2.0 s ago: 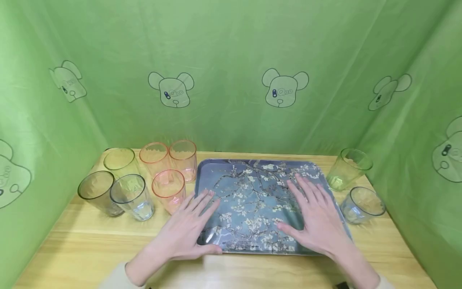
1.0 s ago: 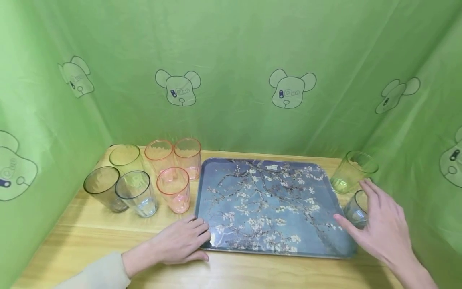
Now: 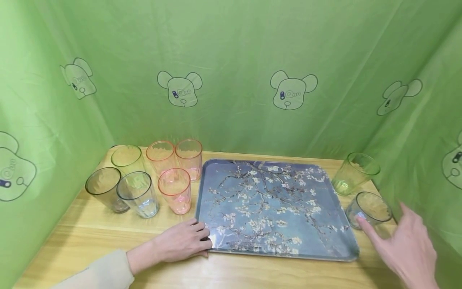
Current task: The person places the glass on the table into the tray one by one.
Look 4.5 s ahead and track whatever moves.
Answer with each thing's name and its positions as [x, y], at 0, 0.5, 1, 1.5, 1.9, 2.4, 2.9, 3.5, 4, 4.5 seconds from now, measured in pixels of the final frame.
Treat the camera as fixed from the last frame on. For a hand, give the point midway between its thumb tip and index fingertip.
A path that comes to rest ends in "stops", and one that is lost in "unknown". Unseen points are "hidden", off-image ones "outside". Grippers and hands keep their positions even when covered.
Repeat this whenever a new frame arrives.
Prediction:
blue glass: [368, 210] [368, 210] [368, 210] [368, 210] [369, 212] [369, 211] [368, 212] [367, 208] [361, 204] [351, 200]
right hand: [392, 209] [393, 213] [390, 215] [387, 214] [380, 214] [377, 212] [379, 213] [377, 216] [372, 211] [360, 199]

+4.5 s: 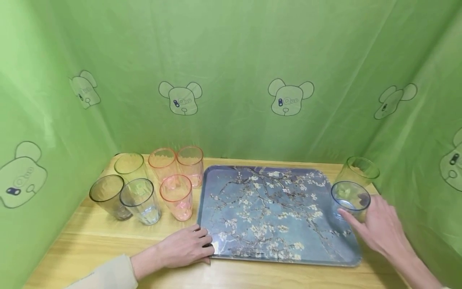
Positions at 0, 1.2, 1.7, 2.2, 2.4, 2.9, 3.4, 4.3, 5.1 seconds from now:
blue glass: [349, 201] [328, 188] [317, 184] [313, 181] [312, 181] stops
right hand: [361, 202] [341, 189] [331, 184] [328, 180] [325, 180] [323, 178] [323, 179] [326, 180] [330, 175]

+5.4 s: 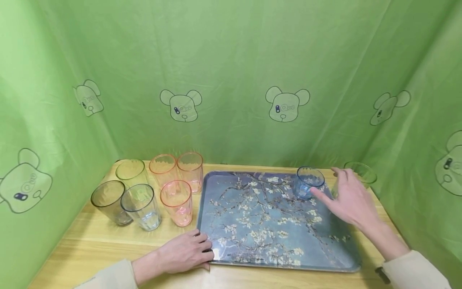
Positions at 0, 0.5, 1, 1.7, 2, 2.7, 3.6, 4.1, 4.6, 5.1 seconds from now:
green glass: [359, 175] [359, 175] [359, 175] [359, 175] [359, 175] [359, 175] [353, 183] stops
right hand: [333, 177] [354, 177] [360, 189] [372, 199] [374, 196] [372, 190] [366, 188] [367, 188] [365, 187] [363, 191]

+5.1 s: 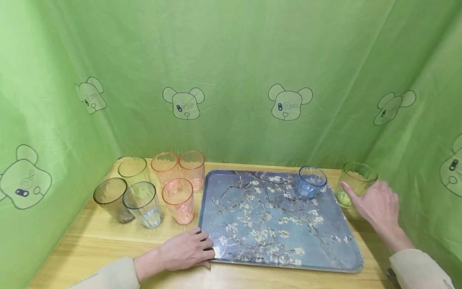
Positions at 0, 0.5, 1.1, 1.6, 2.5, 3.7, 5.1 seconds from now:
green glass: [356, 184] [357, 187] [356, 189] [355, 192] [345, 200] [331, 210] [332, 215]
right hand: [365, 191] [368, 193] [369, 196] [369, 199] [358, 209] [346, 220] [344, 217]

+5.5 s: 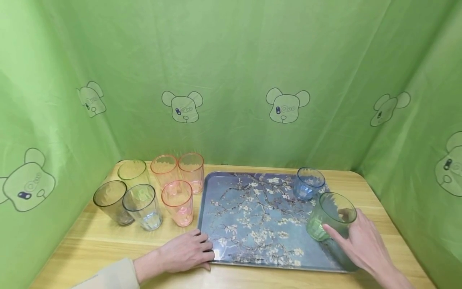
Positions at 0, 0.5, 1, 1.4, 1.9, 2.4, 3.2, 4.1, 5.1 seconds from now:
left hand: [222, 261] [222, 261] [222, 261] [222, 262] [221, 261] [221, 262] [221, 262] [221, 258] [188, 229]
right hand: [341, 217] [341, 218] [349, 230] [355, 232] [358, 237] [357, 242] [361, 245] stops

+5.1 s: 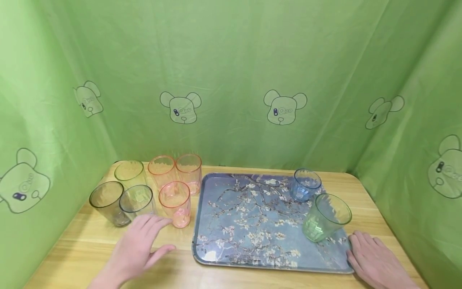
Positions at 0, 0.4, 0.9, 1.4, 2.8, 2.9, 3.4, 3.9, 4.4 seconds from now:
pink glass: [176, 205] [176, 205] [176, 205] [176, 205] [182, 200] [182, 198] [185, 194] [186, 193] [189, 192]
left hand: [185, 230] [176, 221] [180, 217] [187, 216] [192, 199] [193, 197] [195, 192] [196, 191] [200, 192]

